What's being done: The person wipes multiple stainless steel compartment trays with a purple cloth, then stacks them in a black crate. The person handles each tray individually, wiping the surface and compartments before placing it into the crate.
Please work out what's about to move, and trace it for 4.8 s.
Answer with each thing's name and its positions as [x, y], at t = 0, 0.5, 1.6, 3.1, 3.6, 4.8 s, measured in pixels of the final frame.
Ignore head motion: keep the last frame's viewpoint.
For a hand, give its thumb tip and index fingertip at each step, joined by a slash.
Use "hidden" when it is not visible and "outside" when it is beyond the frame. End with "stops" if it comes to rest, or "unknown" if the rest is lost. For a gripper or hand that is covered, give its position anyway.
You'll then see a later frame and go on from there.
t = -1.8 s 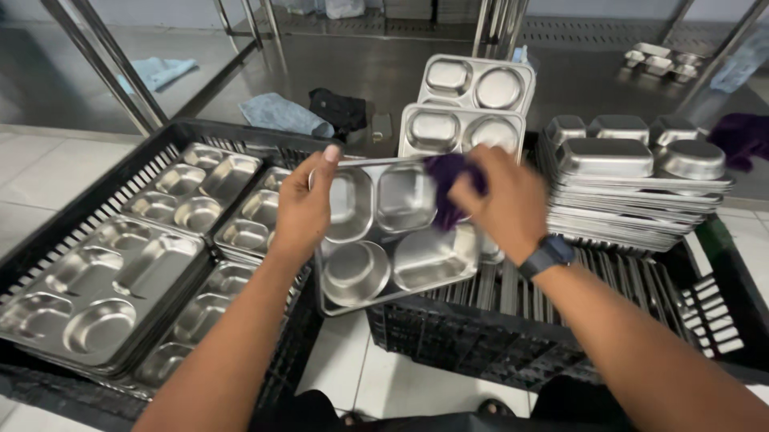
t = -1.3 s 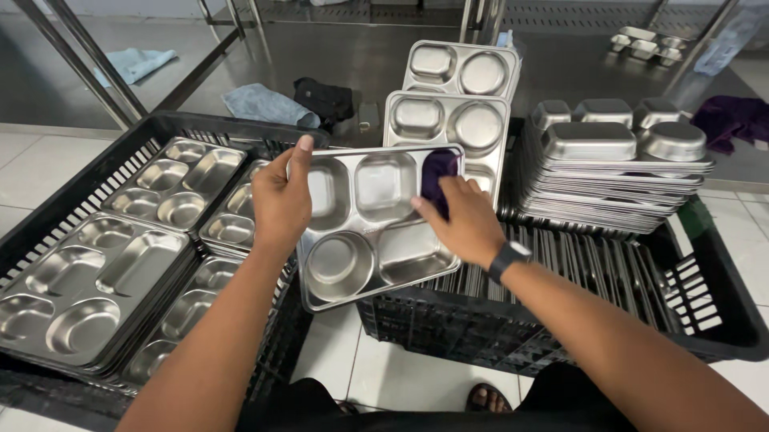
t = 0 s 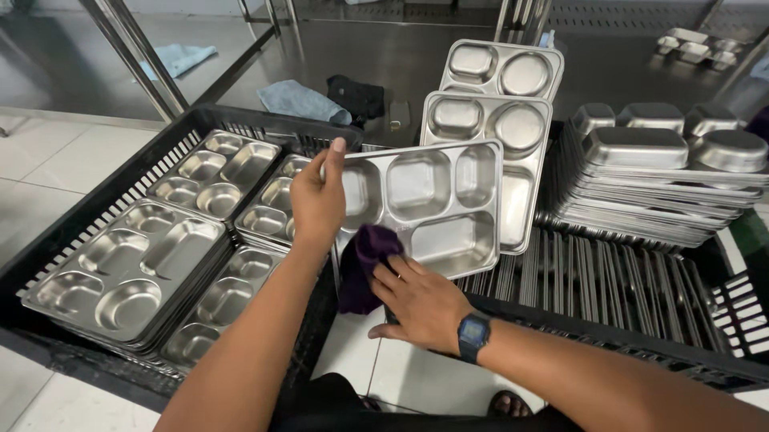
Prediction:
purple cloth: [365, 266] [434, 258] [538, 184] [421, 197] [500, 199] [602, 203]
steel compartment tray: [415, 216] [420, 222] [434, 207] [197, 289] [228, 309] [228, 309]
steel compartment tray: [487, 168] [487, 168] [487, 168] [487, 168] [487, 168] [516, 162]
left hand: [340, 145]/[342, 156] [366, 140]/[366, 162] [373, 123]/[381, 137] [102, 250]/[103, 259] [303, 225]/[296, 208] [472, 178]/[428, 117]
right hand: [366, 329]/[366, 275] [435, 268]/[446, 246] [574, 140]/[542, 153] [403, 166]/[402, 163] [471, 178]/[474, 181] [540, 179]/[545, 155]

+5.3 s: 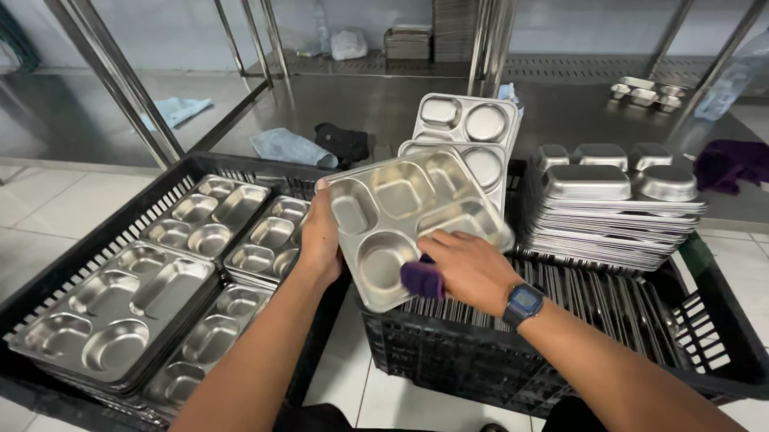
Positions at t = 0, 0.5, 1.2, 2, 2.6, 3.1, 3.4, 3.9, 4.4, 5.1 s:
purple cloth: [423, 280] [381, 194] [380, 222] [416, 219] [414, 268] [437, 276] [435, 281] [454, 239] [408, 277] [351, 299]
steel compartment tray: [415, 224] [420, 258] [427, 254] [419, 251] [396, 252] [390, 255] [394, 253] [405, 250] [388, 248] [384, 247]
left hand: [322, 178]/[349, 182] [348, 195]/[368, 192] [351, 195]/[377, 192] [349, 197]/[362, 201] [324, 197]/[332, 199] [311, 202]/[323, 206] [323, 201]/[333, 206] [341, 193]/[350, 196] [315, 201]/[318, 194] [313, 201]/[327, 207]
right hand: [431, 279]/[414, 251] [354, 258]/[366, 190] [380, 285]/[383, 220] [433, 240]/[415, 216] [445, 289]/[415, 286] [447, 288]/[433, 254] [436, 273]/[434, 261] [439, 239]/[456, 236] [412, 296]/[408, 268] [359, 316]/[341, 299]

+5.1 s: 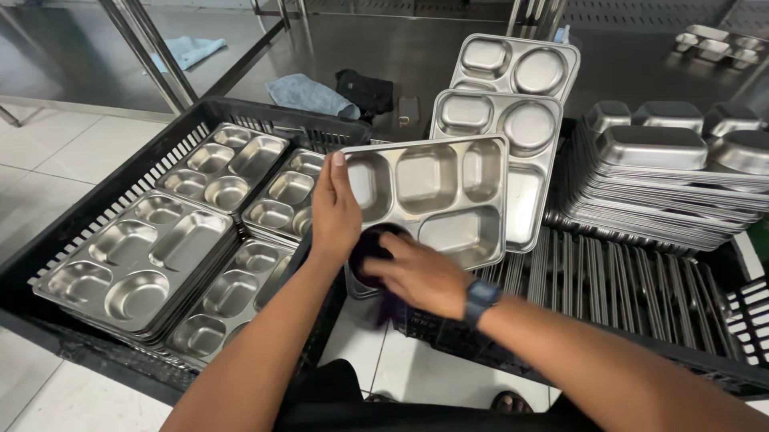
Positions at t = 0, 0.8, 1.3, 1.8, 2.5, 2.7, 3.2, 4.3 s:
purple cloth: [377, 266] [413, 166] [529, 206] [447, 218] [407, 211] [415, 226] [516, 252] [605, 211]
steel compartment tray: [421, 214] [455, 223] [442, 184] [425, 89] [197, 248] [211, 303] [227, 299] [227, 299]
steel compartment tray: [495, 166] [495, 166] [495, 166] [495, 166] [495, 166] [495, 166] [495, 166] [553, 130]
left hand: [339, 157]/[354, 164] [399, 165]/[381, 115] [338, 125]/[352, 130] [291, 139]/[298, 128] [71, 271]/[86, 270] [133, 287]/[90, 294] [412, 214]/[393, 188] [480, 148]/[442, 96]
right hand: [385, 285]/[366, 266] [402, 181]/[416, 139] [553, 155]/[541, 163] [475, 174]/[437, 167] [415, 181]/[427, 171] [417, 184]/[433, 172] [496, 193]/[505, 192] [548, 201]/[549, 149]

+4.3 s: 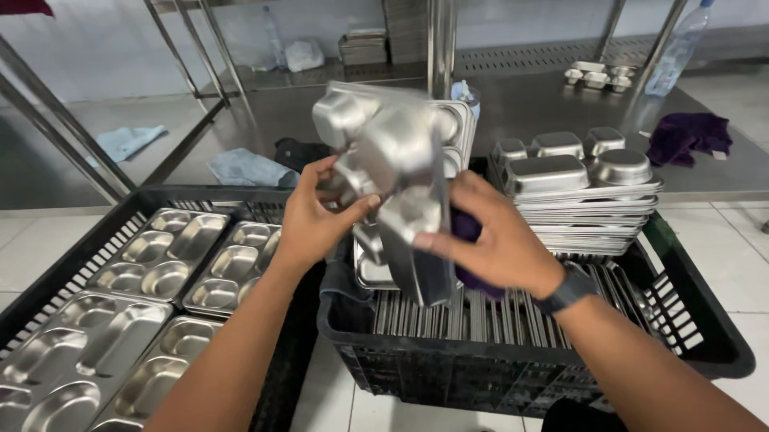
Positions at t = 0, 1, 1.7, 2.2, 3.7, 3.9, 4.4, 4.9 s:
purple cloth: [471, 246] [331, 218] [388, 241] [406, 244] [294, 356] [281, 240] [354, 311] [322, 212]
steel compartment tray: [394, 192] [362, 276] [364, 273] [359, 274] [340, 269] [348, 280] [337, 275] [368, 282]
left hand: [371, 205]/[334, 163] [263, 220]/[294, 228] [279, 218]/[310, 231] [273, 222]/[297, 239] [243, 232]/[276, 234] [234, 233]/[282, 227] [244, 224]/[269, 220] [339, 254]/[307, 189]
right hand: [423, 246]/[418, 200] [354, 257]/[348, 227] [386, 260]/[390, 231] [404, 240]/[413, 218] [289, 347]/[287, 317] [310, 296]/[290, 266] [374, 330]/[357, 305] [321, 251]/[328, 213]

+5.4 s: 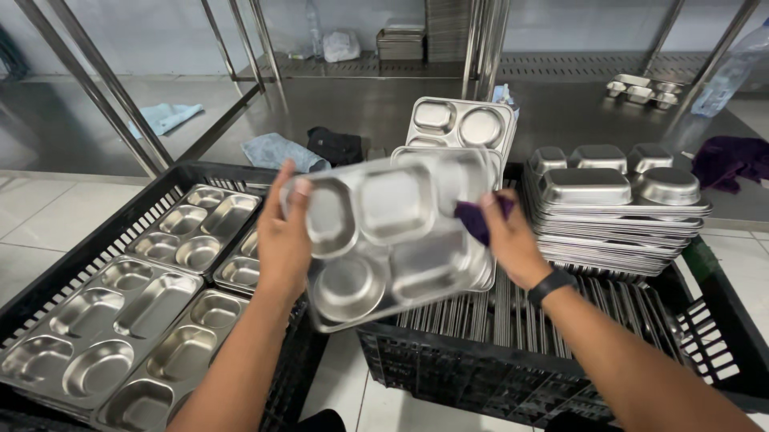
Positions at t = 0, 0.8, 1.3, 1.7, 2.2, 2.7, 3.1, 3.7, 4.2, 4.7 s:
purple cloth: [478, 218] [393, 225] [402, 197] [380, 284] [371, 288] [416, 278] [369, 334] [359, 280] [453, 209] [362, 314]
steel compartment tray: [394, 238] [321, 193] [278, 195] [366, 228] [363, 224] [360, 213] [349, 204] [353, 204] [344, 213] [188, 274]
left hand: [308, 183]/[286, 157] [200, 220]/[228, 206] [170, 228]/[191, 208] [282, 229]/[292, 224] [281, 222]/[289, 216] [270, 210]/[287, 202] [252, 206]/[275, 201] [254, 209]/[276, 200] [235, 210]/[264, 203] [63, 280]/[66, 277]
right hand: [490, 198]/[486, 206] [413, 184]/[403, 191] [381, 216]/[389, 176] [382, 322]/[368, 258] [383, 319]/[360, 268] [426, 279]/[403, 257] [385, 347]/[358, 323] [369, 307]/[355, 274] [467, 222]/[463, 189] [374, 293]/[343, 278]

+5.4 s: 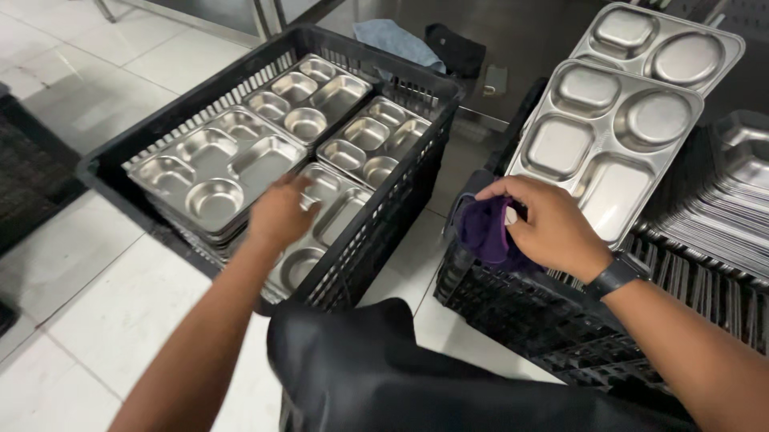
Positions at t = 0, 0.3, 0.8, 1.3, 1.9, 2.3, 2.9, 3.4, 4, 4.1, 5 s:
purple cloth: [489, 232] [542, 228] [639, 277] [645, 261] [623, 191] [533, 237] [578, 165] [538, 143] [503, 230] [509, 227] [521, 232]
steel compartment tray: [601, 156] [601, 156] [610, 164] [634, 158] [601, 110] [547, 193] [581, 197] [582, 198] [547, 194] [533, 191] [533, 189]
left hand: [323, 202]/[309, 180] [482, 198]/[479, 176] [600, 176]/[541, 127] [597, 165]/[550, 115] [525, 89]/[519, 91] [484, 117]/[463, 125] [523, 118]/[532, 105] [501, 107]/[531, 109] [473, 108]/[488, 121] [456, 108]/[469, 132] [461, 106]/[472, 124]
right hand: [514, 223]/[484, 195] [569, 183]/[553, 185] [636, 238]/[657, 240] [675, 236]/[675, 242] [615, 211]/[630, 182] [521, 257]/[532, 226] [585, 146]/[584, 142] [525, 172]/[537, 134] [535, 256]/[505, 251] [548, 251]/[528, 244] [507, 248]/[515, 204]

